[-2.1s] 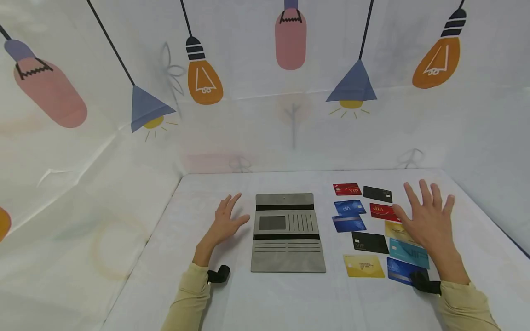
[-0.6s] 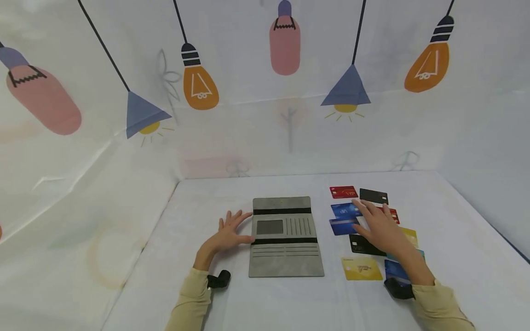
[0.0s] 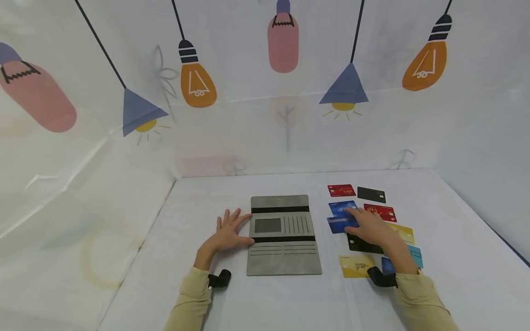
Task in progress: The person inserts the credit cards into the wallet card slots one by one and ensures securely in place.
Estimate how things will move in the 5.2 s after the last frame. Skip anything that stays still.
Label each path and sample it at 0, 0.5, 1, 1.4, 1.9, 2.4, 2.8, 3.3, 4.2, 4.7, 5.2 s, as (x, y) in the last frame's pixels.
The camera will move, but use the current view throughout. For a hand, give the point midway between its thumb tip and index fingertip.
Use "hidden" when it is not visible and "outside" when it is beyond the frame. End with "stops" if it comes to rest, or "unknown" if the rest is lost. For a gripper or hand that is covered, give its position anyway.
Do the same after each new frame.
blue card with magnetic stripe: (343, 224) (343, 224) (342, 224) (342, 224) (344, 223) (344, 224) (344, 224) (340, 221) (315, 220) (301, 224) (289, 225)
right hand: (347, 224) (347, 227) (347, 227) (347, 226) (348, 227) (350, 222) (351, 220) (349, 219) (323, 216) (309, 221) (296, 222)

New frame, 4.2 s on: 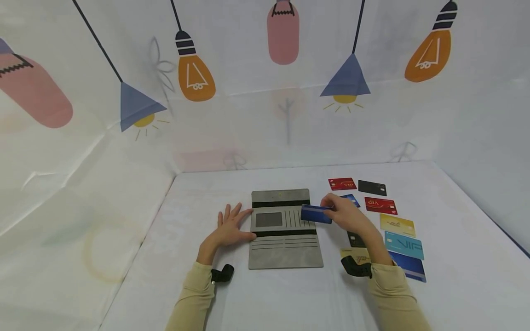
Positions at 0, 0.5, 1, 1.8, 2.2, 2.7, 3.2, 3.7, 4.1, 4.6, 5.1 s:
blue card with magnetic stripe: (316, 214) (303, 219) (290, 220) (275, 228) (271, 231) stops
right hand: (325, 211) (310, 215) (297, 217) (281, 224) (275, 227) (274, 227) (272, 228) (271, 229) (271, 231) (272, 232) (273, 235)

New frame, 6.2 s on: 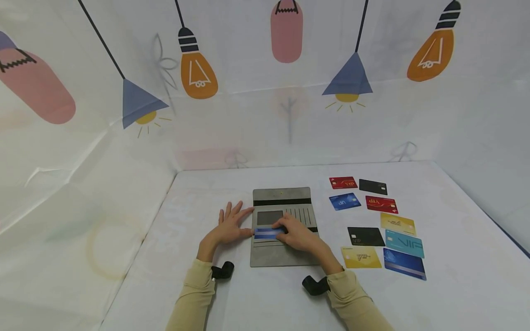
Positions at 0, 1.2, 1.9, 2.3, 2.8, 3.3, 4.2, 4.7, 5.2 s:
right hand: (276, 235) (276, 242) (280, 244) (278, 245) (281, 238) (316, 205) (348, 203) (351, 211) (351, 211)

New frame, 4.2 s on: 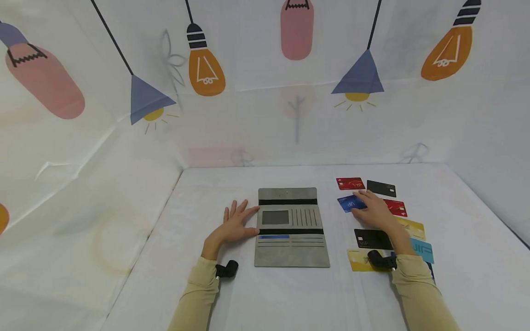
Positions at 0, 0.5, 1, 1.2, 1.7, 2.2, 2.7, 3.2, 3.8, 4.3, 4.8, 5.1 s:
blue VIP card: (351, 203) (352, 209) (352, 209) (350, 209) (350, 209) (346, 207) (336, 205) (323, 207) (309, 213) (290, 220) (279, 227) (276, 231)
right hand: (356, 204) (359, 213) (359, 213) (360, 211) (363, 206) (360, 204) (348, 201) (334, 204) (319, 209) (298, 217) (287, 223) (283, 228)

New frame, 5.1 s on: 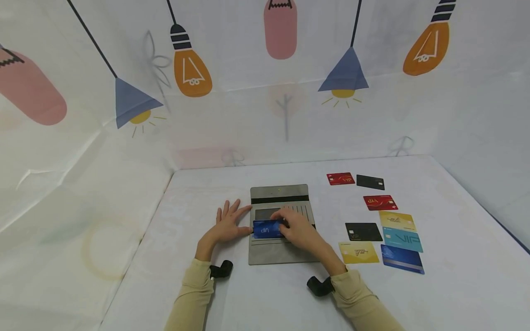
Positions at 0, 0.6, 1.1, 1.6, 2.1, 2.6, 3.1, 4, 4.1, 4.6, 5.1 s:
right hand: (275, 226) (275, 228) (275, 229) (274, 231) (273, 232) (273, 229) (272, 232) (268, 239) (268, 239) (274, 228) (271, 228)

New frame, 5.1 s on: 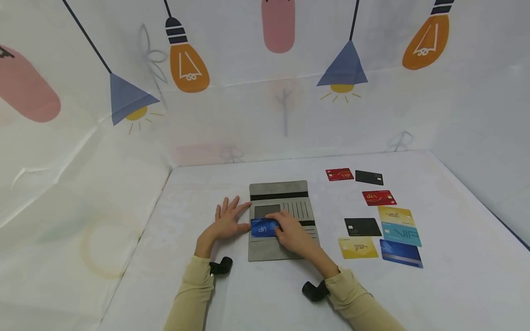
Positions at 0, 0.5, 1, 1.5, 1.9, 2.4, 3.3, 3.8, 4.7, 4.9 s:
right hand: (271, 225) (270, 227) (270, 230) (270, 230) (269, 235) (265, 249) (267, 253) (267, 253) (269, 250) (277, 238)

